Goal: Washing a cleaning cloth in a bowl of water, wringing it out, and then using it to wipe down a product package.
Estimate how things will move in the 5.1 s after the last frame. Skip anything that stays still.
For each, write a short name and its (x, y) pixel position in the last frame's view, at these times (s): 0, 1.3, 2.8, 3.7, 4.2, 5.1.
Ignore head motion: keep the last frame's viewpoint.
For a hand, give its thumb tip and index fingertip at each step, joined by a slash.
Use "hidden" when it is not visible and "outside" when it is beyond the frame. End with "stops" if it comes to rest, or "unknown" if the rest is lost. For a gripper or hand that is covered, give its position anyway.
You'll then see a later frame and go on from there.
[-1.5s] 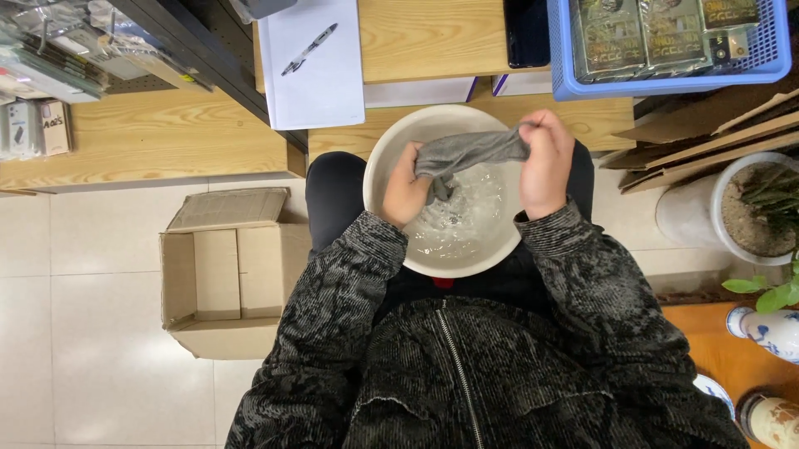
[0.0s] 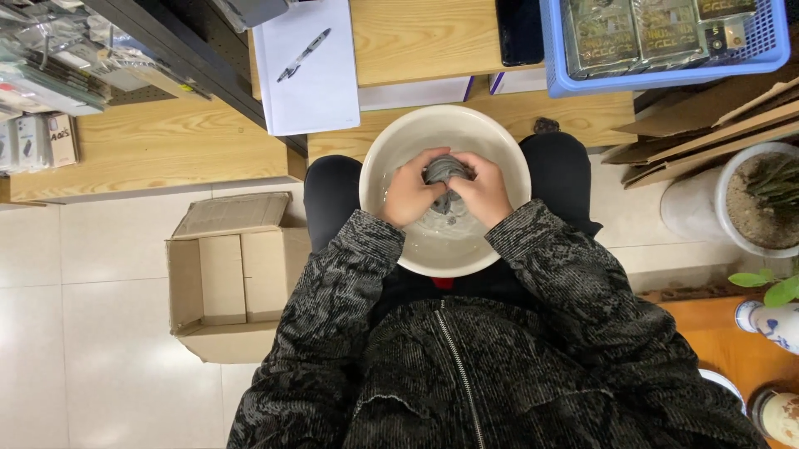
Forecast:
gray cleaning cloth: (446, 175) (443, 202) (451, 197) (441, 194) (434, 183) (433, 181)
left hand: (445, 182)/(450, 146) (431, 186)/(432, 194) (442, 182)/(450, 156) (449, 198)/(445, 200) (453, 200)/(436, 203) (432, 180)/(428, 172)
right hand: (452, 180)/(446, 156) (443, 216)/(457, 212) (453, 178)/(464, 180) (447, 174)/(458, 182) (429, 160)/(450, 172) (444, 179)/(453, 187)

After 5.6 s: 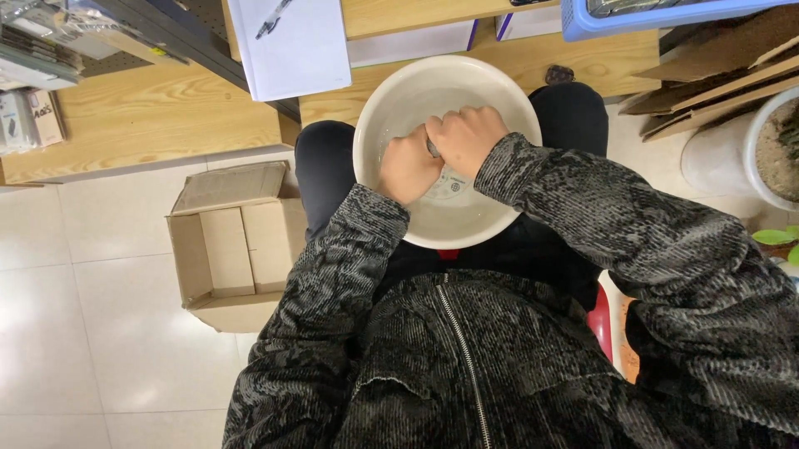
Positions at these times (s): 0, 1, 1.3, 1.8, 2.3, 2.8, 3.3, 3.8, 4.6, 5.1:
gray cleaning cloth: (433, 146) (418, 125) (418, 131) (404, 124) (400, 128) (387, 105) (289, 0) (403, 93) (440, 112) (441, 117)
white plastic bowl: (448, 152) (448, 152) (448, 152) (448, 152) (448, 161) (450, 147) (558, 88) (749, 170) (633, 186) (620, 182)
left hand: (435, 151)/(430, 148) (436, 134)/(409, 101) (435, 138)/(416, 90) (409, 124)/(402, 105) (405, 129)/(394, 117) (394, 108)/(382, 80) (316, 10)/outside (407, 106)/(411, 73) (437, 115)/(448, 94) (440, 128)/(446, 101)
right hand: (446, 131)/(456, 143) (433, 151)/(427, 102) (431, 133)/(420, 105) (446, 119)/(446, 113) (465, 95)/(487, 89) (496, 84)/(506, 81) (665, 61)/(664, 42) outside (626, 240)/(627, 247) (597, 211)/(598, 217)

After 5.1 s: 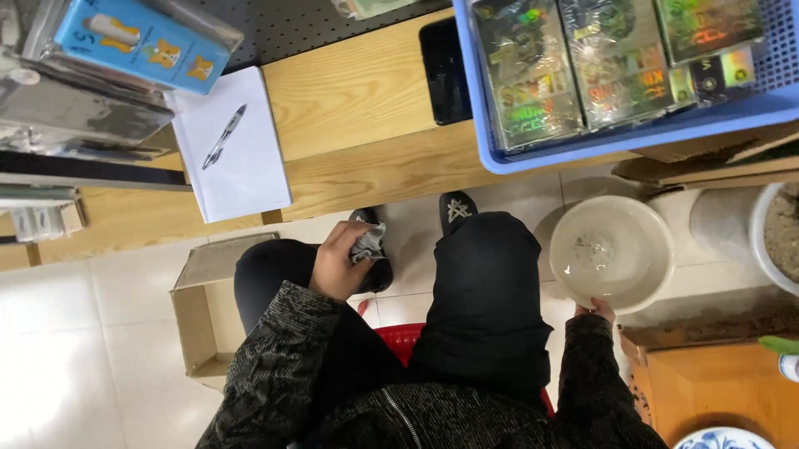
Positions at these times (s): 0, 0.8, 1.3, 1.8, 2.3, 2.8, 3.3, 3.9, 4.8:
gray cleaning cloth: (368, 244) (320, 222) (276, 155) (314, 175) (339, 173) (328, 191) (328, 192) (294, 141) (299, 169)
white plastic bowl: (612, 254) (570, 265) stops
left hand: (371, 253)/(371, 230) (318, 213)/(315, 198) (273, 162)/(253, 122) (322, 183)/(313, 128) (342, 178)/(336, 156) (317, 159)/(325, 155) (286, 149)/(304, 127) (315, 175)/(265, 120) (228, 133)/(268, 118)
right hand: (591, 282)/(594, 286) (631, 250)/(639, 245) (292, 160)/(284, 124) (286, 148)/(290, 150) (325, 105)/(330, 109) (339, 99)/(344, 79) (323, 134)/(317, 136) (297, 149)/(288, 128) (330, 148)/(333, 144)

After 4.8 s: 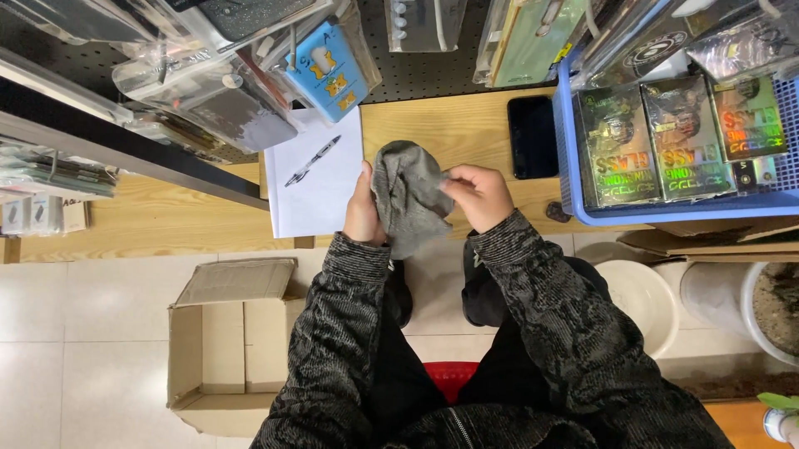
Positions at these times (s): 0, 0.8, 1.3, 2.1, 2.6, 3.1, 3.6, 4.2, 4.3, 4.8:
gray cleaning cloth: (409, 197) (433, 193) (420, 194) (441, 201) (452, 191) (447, 182) (447, 191) (442, 187) (442, 190) (441, 181)
left hand: (361, 157)/(390, 149) (330, 150)/(385, 167) (365, 168)/(353, 135) (352, 171)/(346, 144) (373, 196)/(363, 140) (354, 168)/(349, 146) (359, 194)/(356, 187) (350, 175)/(364, 179) (352, 183)/(365, 179) (354, 171)/(354, 164)
right hand: (439, 182)/(441, 180) (512, 147)/(506, 146) (523, 153)/(485, 170) (507, 151)/(506, 150) (511, 187)/(522, 148) (533, 166)/(537, 145) (542, 167)/(543, 154) (538, 157)/(534, 143) stops

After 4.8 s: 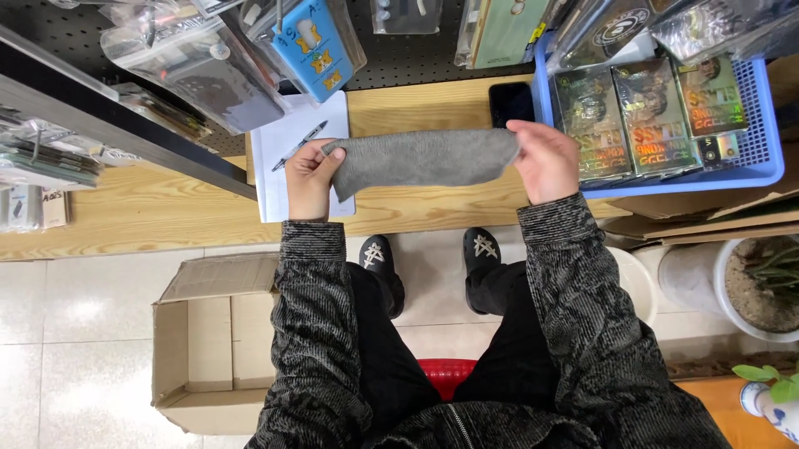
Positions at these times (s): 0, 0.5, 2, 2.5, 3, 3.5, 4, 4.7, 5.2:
gray cleaning cloth: (423, 158) (419, 158) (427, 201) (425, 213) (410, 210) (429, 193) (428, 199) (402, 142) (429, 138)
black smartphone: (511, 110) (511, 110) (503, 111) (476, 167) (606, 224) hidden hidden hidden hidden
left hand: (339, 150)/(338, 144) (337, 148)/(332, 139) (433, 202)/(433, 200) (423, 196)/(427, 193) (419, 188)/(419, 187) (423, 186)/(424, 187) (428, 187)/(431, 183) (317, 128)/(317, 131) (338, 128)/(333, 129)
right hand: (518, 136)/(513, 120) (506, 138)/(515, 124) (466, 135)/(518, 105) (480, 204)/(499, 146) (592, 230)/(629, 217) (549, 210)/(570, 194) (538, 241)/(534, 215) (475, 143)/(480, 130) (517, 108)/(521, 106)

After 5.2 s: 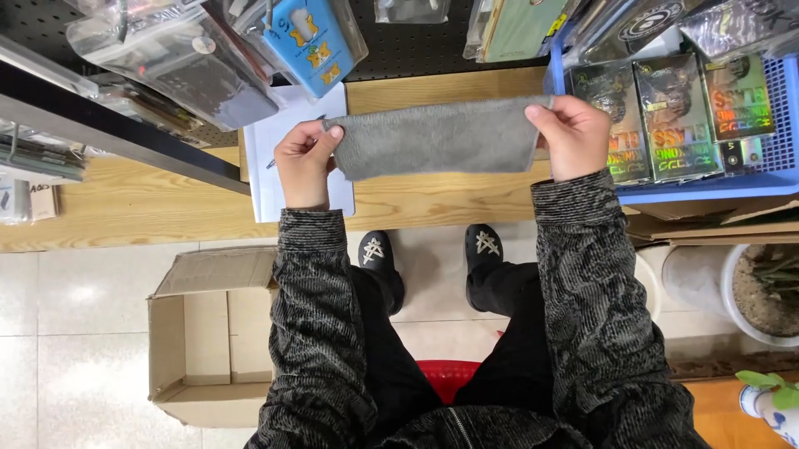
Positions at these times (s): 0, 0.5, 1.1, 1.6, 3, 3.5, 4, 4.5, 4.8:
gray cleaning cloth: (436, 140) (432, 139) (434, 134) (434, 135) (442, 132) (441, 135) (446, 137) (435, 130) (442, 115)
left hand: (339, 128)/(334, 127) (367, 118)/(360, 116) (389, 181)/(387, 159) (367, 148)/(370, 132) (347, 133)/(337, 117) (346, 138)/(342, 121) (358, 138)/(342, 121) (339, 124)/(344, 112) (366, 151)/(376, 139)
right hand: (531, 109)/(535, 106) (492, 110)/(498, 111) (472, 169)/(471, 148) (506, 134)/(498, 123) (534, 114)/(543, 103) (531, 115)/(540, 105) (537, 116)/(542, 111) (513, 119)/(518, 117) (511, 139)/(507, 135)

